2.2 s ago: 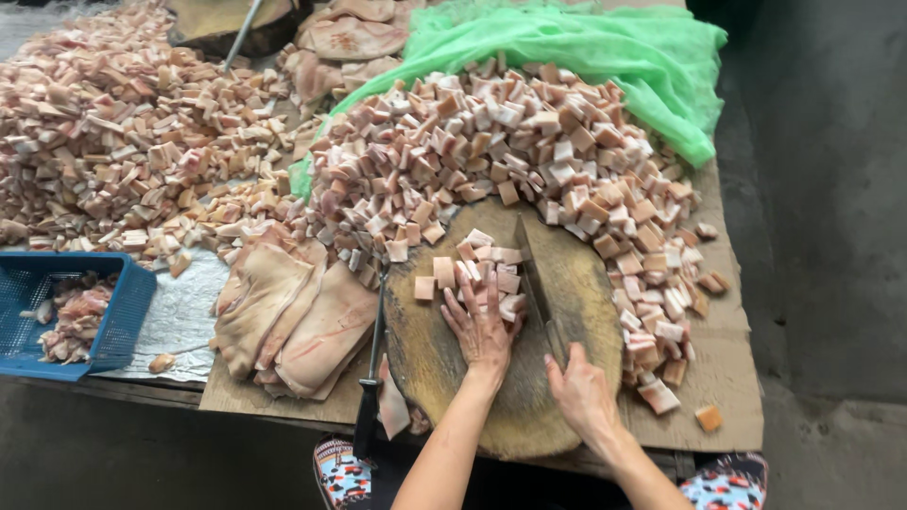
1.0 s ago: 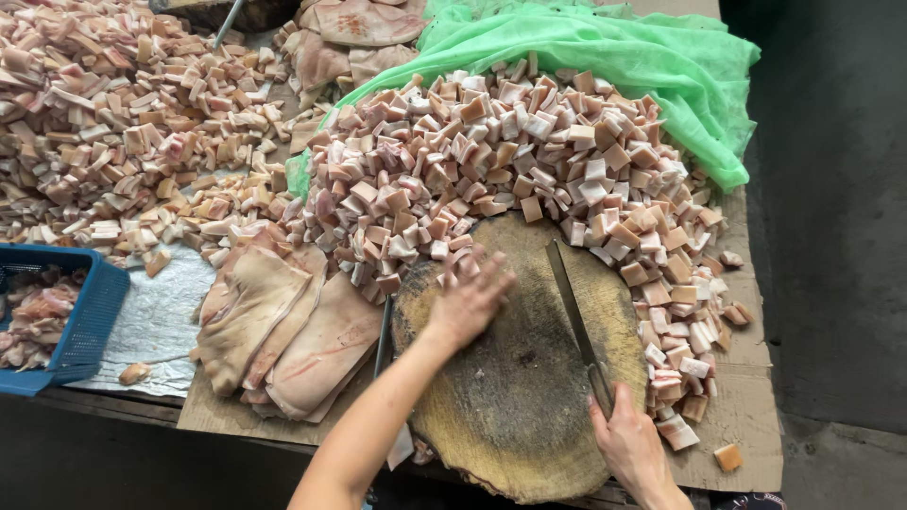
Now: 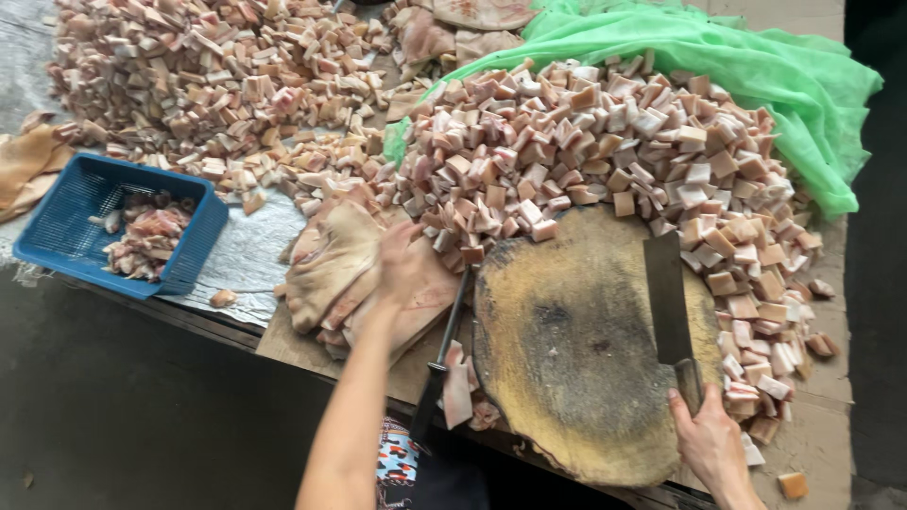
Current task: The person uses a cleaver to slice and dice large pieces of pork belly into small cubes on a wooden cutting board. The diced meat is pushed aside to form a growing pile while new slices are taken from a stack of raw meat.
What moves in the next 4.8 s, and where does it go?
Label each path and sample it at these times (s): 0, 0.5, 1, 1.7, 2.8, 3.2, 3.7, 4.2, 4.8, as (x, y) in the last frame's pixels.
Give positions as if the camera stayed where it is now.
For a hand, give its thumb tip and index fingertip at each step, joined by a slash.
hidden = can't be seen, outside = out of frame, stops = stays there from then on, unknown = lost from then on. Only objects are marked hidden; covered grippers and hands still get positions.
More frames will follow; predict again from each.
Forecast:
steel cleaver: (670, 312) (673, 314) (680, 317) (704, 351) (669, 379) (671, 385) (565, 364) (604, 322) (562, 290)
pork belly slab: (335, 264) (349, 244) (481, 313) (585, 362) (628, 363) (630, 360) (641, 373) (637, 385) (664, 392)
left hand: (421, 250)/(418, 231) (317, 271)/(327, 254) (470, 279)/(464, 283) (534, 216)/(546, 204) (504, 311)/(503, 314) (545, 346)/(537, 331) (531, 341)/(518, 338) (511, 339)/(504, 330) (542, 370)/(548, 353)
right hand: (672, 394)/(695, 397) (672, 393)/(697, 393) (690, 395)/(706, 389) (706, 432)/(728, 431) (690, 476)/(709, 469) (683, 478)/(703, 467) (586, 446)/(606, 432) (596, 430)/(616, 426) (575, 367)/(591, 369)

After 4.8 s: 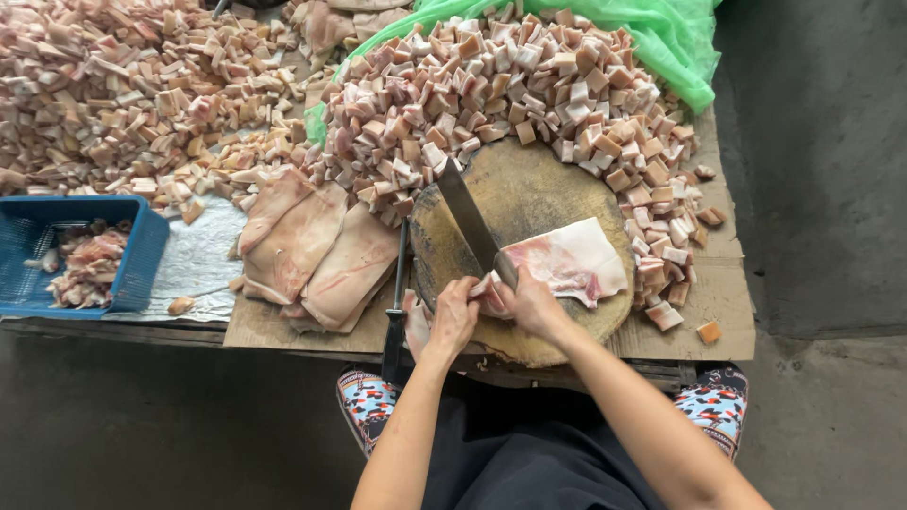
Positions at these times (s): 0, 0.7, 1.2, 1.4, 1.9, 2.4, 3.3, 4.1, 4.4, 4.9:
steel cleaver: (471, 221) (499, 286) (518, 278) (529, 205) (502, 254) (495, 209) (540, 268) (537, 252) (536, 224) (550, 285)
pork belly slab: (556, 269) (630, 266) stops
triangular pork end piece: hidden (473, 318) (469, 302) (464, 287) (462, 273) stops
short pork strip: hidden hidden hidden hidden hidden (521, 283) (449, 254) (456, 233) stops
left hand: (474, 298)/(476, 282) (455, 326)/(459, 315) (451, 296)/(447, 289) (446, 268)/(435, 262) (484, 264)/(473, 252) (497, 274)/(492, 270) (404, 233)/(410, 227) (520, 272)/(504, 252) (523, 286)/(519, 267) (518, 288)/(519, 276)
right hand: (496, 283)/(513, 284) (533, 355)/(551, 349) (549, 350)/(555, 348) (570, 309)/(583, 286) (529, 322)/(546, 315) (513, 263)/(529, 267) (567, 338)/(573, 336) (559, 326)/(571, 325) (552, 289)/(564, 283) (572, 356)/(590, 349)

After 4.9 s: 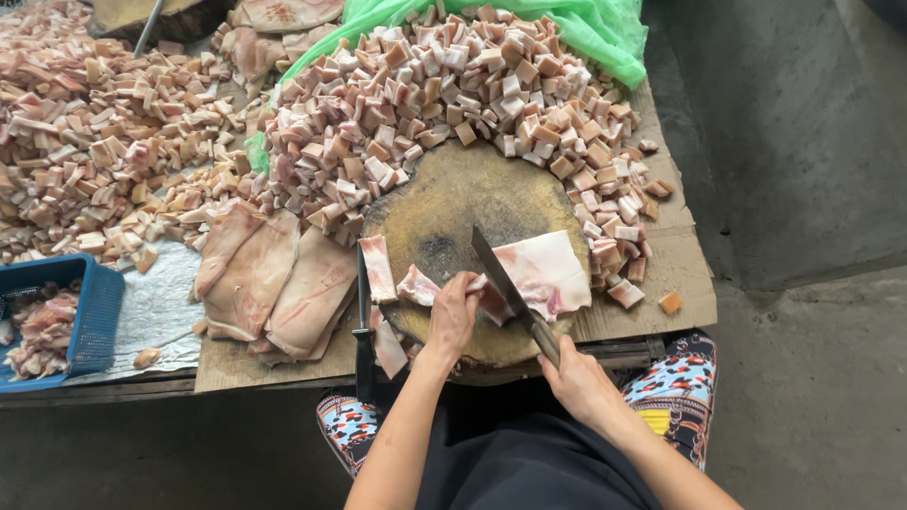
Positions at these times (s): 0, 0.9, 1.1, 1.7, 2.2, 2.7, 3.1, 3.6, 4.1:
steel cleaver: (507, 286) (516, 266) (510, 260) (524, 216) (521, 275) (528, 263) (559, 254) (534, 170) (508, 263)
pink pork strip: (489, 295) (390, 272) stops
pork belly strip: hidden hidden hidden (500, 279) (496, 293) (448, 292) (423, 287) stops
left hand: (477, 293)/(477, 281) (479, 259)/(474, 241) (499, 278)/(483, 263) (481, 283)/(483, 270) (474, 300)/(479, 284) (432, 296)/(438, 278) (416, 263)/(409, 239) (430, 262)/(423, 239) (495, 281)/(480, 260)
right hand: (537, 353)/(554, 343) (539, 332)/(562, 298) (537, 325)/(554, 300) (559, 292)/(571, 291) (555, 346)/(570, 342) (560, 332)/(572, 325) (581, 323)/(597, 318) (567, 300)/(582, 289) (533, 325)/(550, 316)

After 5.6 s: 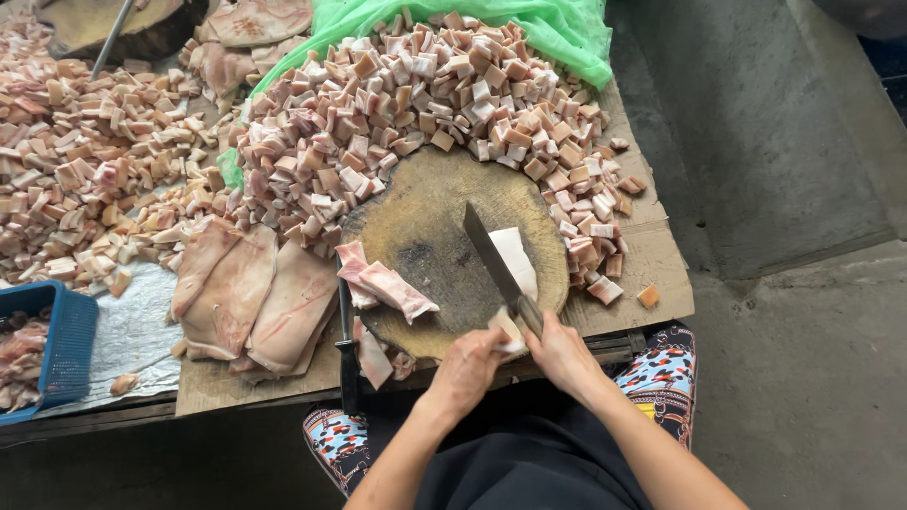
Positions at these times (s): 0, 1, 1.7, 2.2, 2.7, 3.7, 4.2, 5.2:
steel cleaver: (496, 264) (507, 262) (472, 263) (466, 214) (498, 277) (574, 272) (564, 267) (507, 230)
pork belly slab: (510, 265) (510, 265) (510, 265) (483, 276) (505, 275) (505, 275) (507, 289) (496, 293)
pork belly strip: (506, 331) (389, 279) stops
long pork belly strip: hidden hidden hidden (471, 284) (482, 298) (429, 312) stops
left hand: (496, 344)/(502, 333) (409, 253)/(399, 228) (468, 271)/(448, 253) (474, 277)/(458, 257) (469, 293)/(468, 275) (495, 238)/(491, 223) (483, 286)/(472, 277) (480, 296)/(473, 293)
right hand: (527, 329)/(541, 321) (546, 331)/(558, 323) (506, 323)/(523, 313) (492, 266)/(505, 266) (529, 350)/(545, 342) (590, 341)/(608, 333) (582, 335)/(592, 330) (536, 316)/(551, 307)

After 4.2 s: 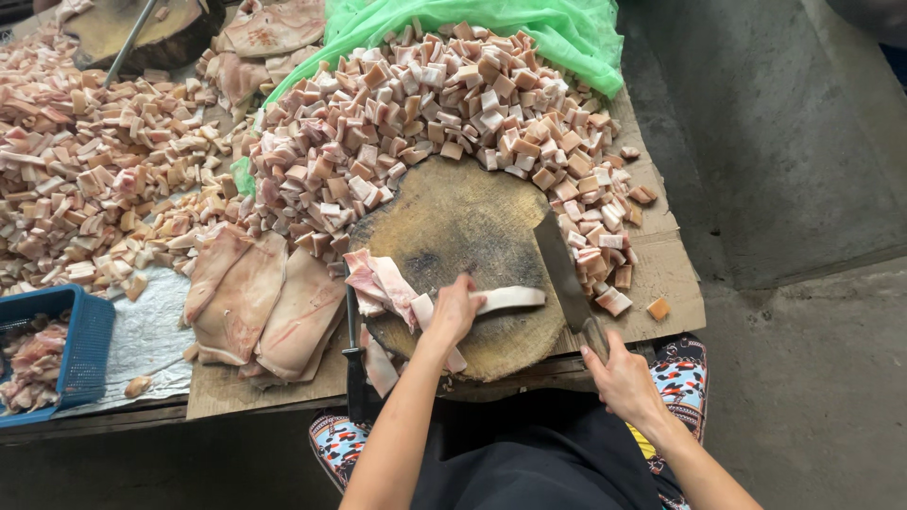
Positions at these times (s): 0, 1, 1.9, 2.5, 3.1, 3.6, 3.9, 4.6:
steel cleaver: (564, 278) (507, 241) (504, 265) (503, 267) (531, 297) (534, 264) (511, 238) (499, 287)
pork belly slab: (507, 299) (496, 303) (492, 307) (488, 304) hidden hidden hidden hidden
long pork belly strip: (437, 331) (437, 331) (437, 331) (437, 331) (440, 353) (493, 305) (499, 300) (491, 307)
left hand: (484, 295)/(473, 287) (480, 306)/(474, 302) (484, 303)/(479, 298) (470, 301)/(461, 286) (445, 320)/(442, 307) (471, 305)/(462, 302) (473, 311)/(468, 311) (475, 306)/(467, 303)
right hand: (582, 346)/(593, 341) (536, 327)/(551, 317) (537, 337)/(550, 329) (536, 339)/(544, 333) (564, 360)/(576, 354) (560, 332)/(571, 328) (537, 324)/(556, 317) (523, 339)/(539, 324)

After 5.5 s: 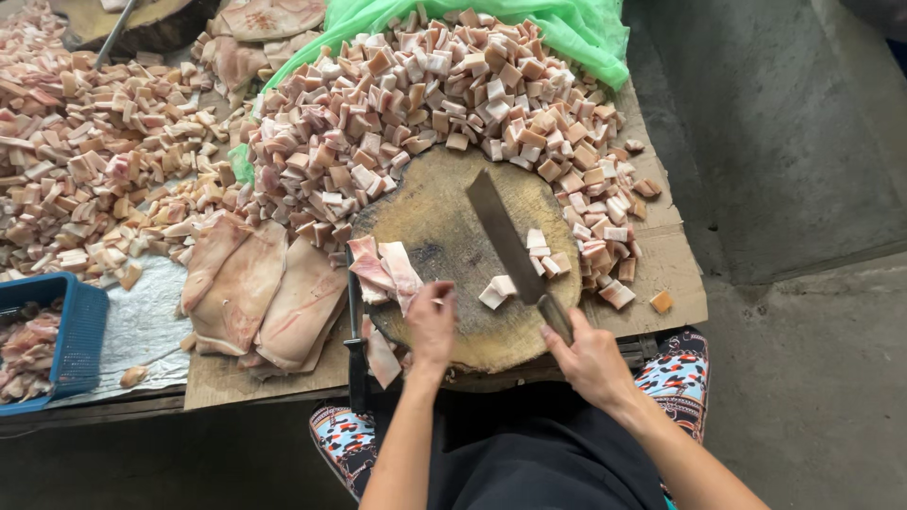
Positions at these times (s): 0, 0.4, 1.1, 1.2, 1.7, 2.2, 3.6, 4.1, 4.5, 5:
steel cleaver: (510, 246) (507, 322) (560, 268) (558, 268) (543, 219) (529, 251) (511, 226) (504, 230) (499, 282) (512, 351)
pork belly strip: (402, 273) (408, 282) (461, 260) (505, 270) (504, 308) (496, 307) stops
left hand: (454, 296)/(451, 291) (408, 289)/(390, 301) (463, 260)/(467, 264) (476, 279)/(482, 286) (475, 320)/(471, 317) (476, 323)/(472, 321) (482, 311)/(484, 311) (480, 310)/(480, 300) (475, 313)/(469, 299) (403, 294)/(385, 290)
right hand: (546, 330)/(557, 326) (556, 380)/(569, 368) (581, 334)/(601, 341) (580, 333)/(599, 340) (581, 326)/(592, 311) (563, 326)/(575, 317) (548, 336)/(560, 324) (548, 338)/(559, 329) (538, 345)/(548, 338) (570, 407)/(578, 388)

